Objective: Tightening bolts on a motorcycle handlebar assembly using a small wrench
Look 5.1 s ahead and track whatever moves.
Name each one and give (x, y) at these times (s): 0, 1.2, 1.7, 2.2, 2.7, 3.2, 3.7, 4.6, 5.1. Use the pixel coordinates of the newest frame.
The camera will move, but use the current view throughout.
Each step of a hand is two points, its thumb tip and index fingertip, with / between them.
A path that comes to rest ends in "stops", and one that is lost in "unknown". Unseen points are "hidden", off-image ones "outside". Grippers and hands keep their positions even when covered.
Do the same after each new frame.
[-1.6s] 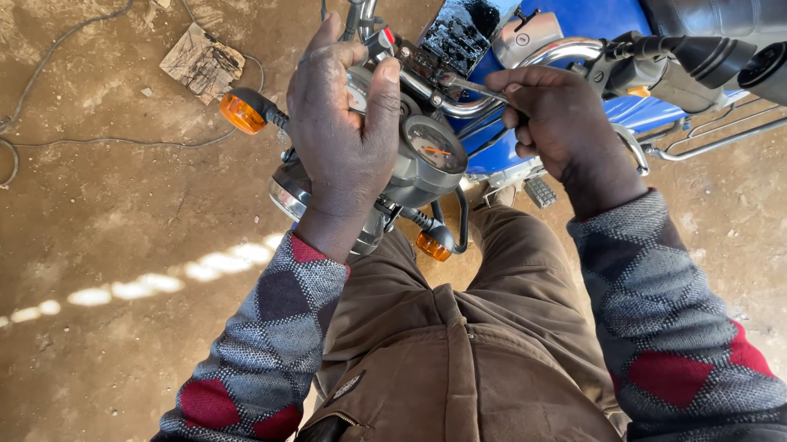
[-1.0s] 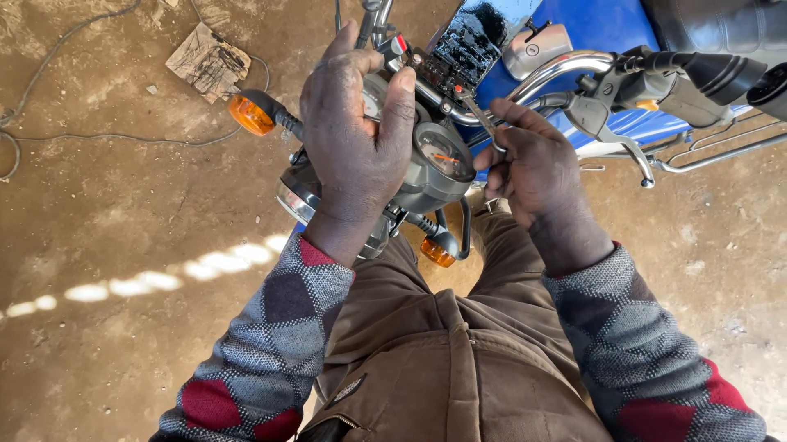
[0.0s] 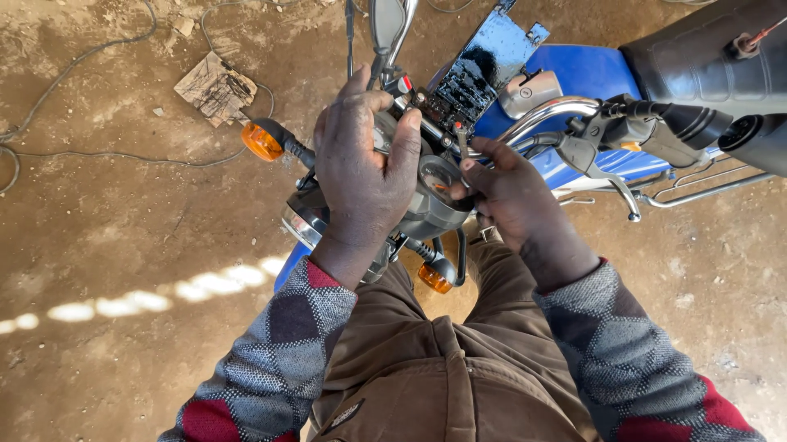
small silver wrench: (464, 150) (514, 136) (485, 150) (474, 139) (466, 143) (493, 145) (523, 148) (492, 148) (484, 140)
left hand: (413, 114)/(375, 82) (417, 113)/(397, 102) (415, 111)/(394, 102) (411, 113)/(390, 103) (410, 114)/(389, 103) (405, 114)/(386, 100) (416, 110)/(394, 96) (413, 115)/(395, 105) (415, 114)/(396, 104)
right hand: (465, 159)/(457, 149) (536, 156)/(518, 153) (503, 155)/(486, 153) (495, 149)/(483, 140) (469, 162)/(466, 142) (406, 101)/(419, 94) (534, 155)/(547, 157) (502, 164)/(502, 162) (509, 167)/(492, 149)

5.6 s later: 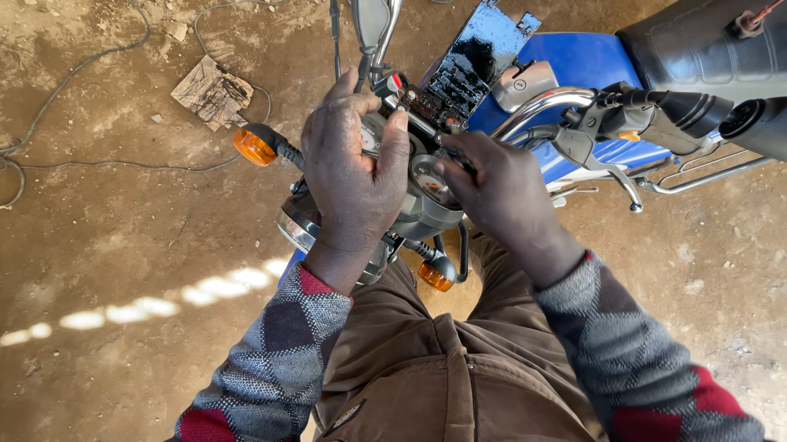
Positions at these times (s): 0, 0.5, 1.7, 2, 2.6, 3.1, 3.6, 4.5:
small silver wrench: (453, 147) hidden (480, 140) (477, 138) (476, 136) (460, 138) (472, 143) (492, 150)
right hand: (440, 162)/(446, 138) (427, 130)/(426, 130) (505, 161)/(489, 144) (502, 163)/(486, 143) (510, 149)/(486, 140) (480, 161)/(459, 148) (408, 81)/(394, 103) (500, 170)/(497, 164)

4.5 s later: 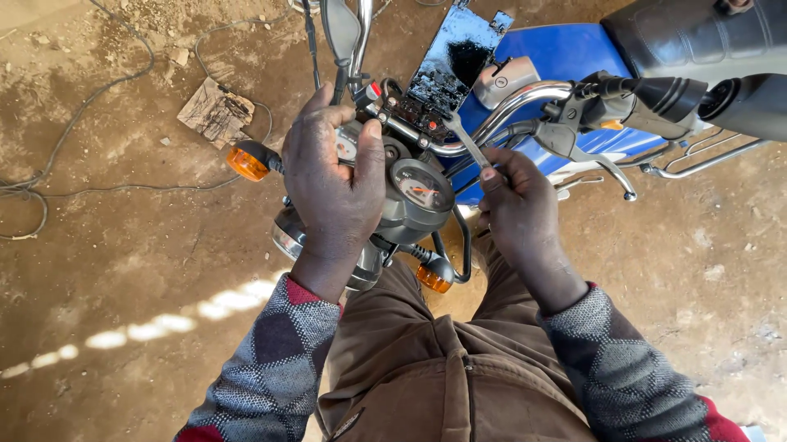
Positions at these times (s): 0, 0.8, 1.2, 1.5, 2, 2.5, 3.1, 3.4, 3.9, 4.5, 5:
small silver wrench: (473, 149) (461, 144) (450, 143) (402, 149) (461, 99) (465, 143) (463, 136) (465, 135) (471, 135) (467, 133) (461, 136)
right hand: (483, 168)/(480, 162) (469, 153)/(470, 142) (457, 160)/(458, 148) (395, 158)/(401, 135) (443, 122)/(446, 121) (484, 156)/(473, 140) (480, 147)/(473, 129) (486, 139)/(477, 127) (481, 149)/(479, 128) (482, 142)/(476, 125) (476, 149)/(468, 129)

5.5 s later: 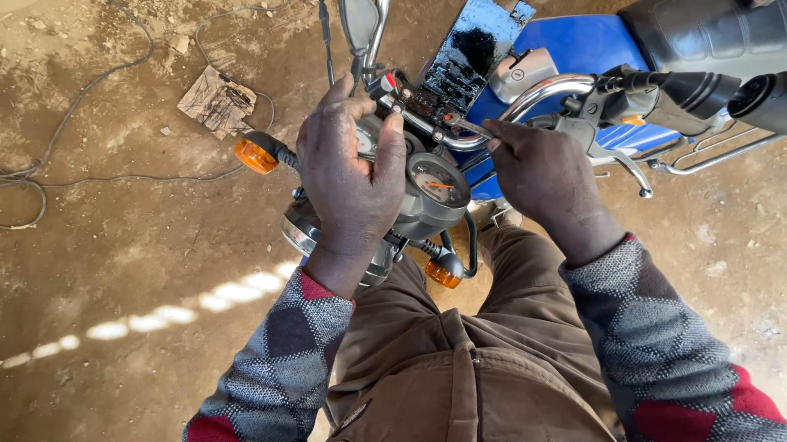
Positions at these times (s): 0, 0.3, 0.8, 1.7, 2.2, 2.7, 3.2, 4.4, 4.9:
small silver wrench: (476, 129) (452, 128) (503, 122) (467, 148) (460, 151) (491, 131) (530, 106) (479, 133) (473, 131)
right hand: (491, 142)/(483, 122) (446, 156)/(457, 127) (511, 141)/(503, 128) (485, 151)/(473, 144) (456, 179)/(462, 138) (382, 109)/(396, 91) (532, 120)/(545, 123) (497, 146)/(488, 128) (495, 146)/(486, 129)

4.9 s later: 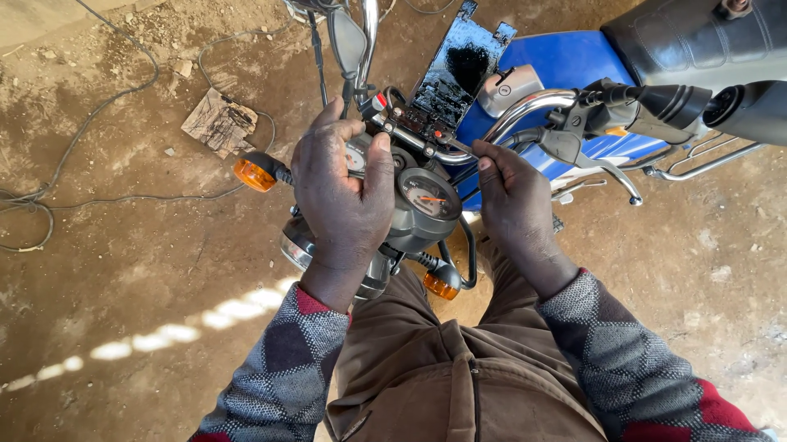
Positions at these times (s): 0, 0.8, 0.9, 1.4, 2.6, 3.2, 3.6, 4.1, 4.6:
small silver wrench: (462, 147) (461, 146) (463, 147) (468, 150) (471, 143) (466, 142) (466, 143) (453, 161) (409, 157)
right hand: (484, 161)/(475, 145) (483, 161)/(472, 144) (482, 162)/(471, 145) (488, 161)/(479, 146) (490, 147)/(483, 130) (484, 147)/(481, 139) (484, 147)/(481, 143) (453, 182)/(459, 165) (391, 162)/(404, 168)

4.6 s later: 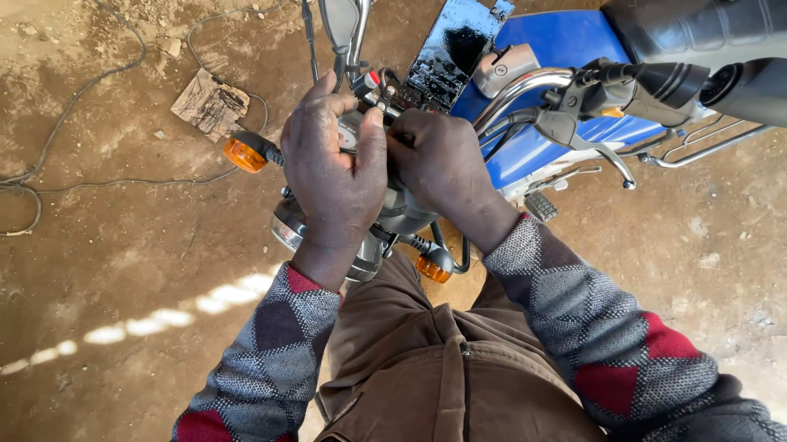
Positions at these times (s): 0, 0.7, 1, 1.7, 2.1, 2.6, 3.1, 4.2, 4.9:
small silver wrench: (400, 136) (466, 127) (457, 134) (459, 136) (457, 136) (453, 135) (444, 133) hidden (483, 139)
left hand: (372, 113)/(353, 105) (371, 111)/(354, 104) (372, 111)/(354, 104) (374, 115)/(355, 108) (374, 115)/(356, 108) (372, 115)/(352, 107) (373, 115)/(354, 107) (356, 123)/(341, 109) (362, 116)/(355, 109)
right hand: (381, 141)/(395, 147) (484, 139)/(475, 131) (478, 142)/(468, 136) (481, 145)/(469, 140) (477, 147)/(468, 141) (473, 143)/(460, 139) (457, 155)/(449, 143) (360, 86)/(379, 99) (500, 162)/(504, 142)

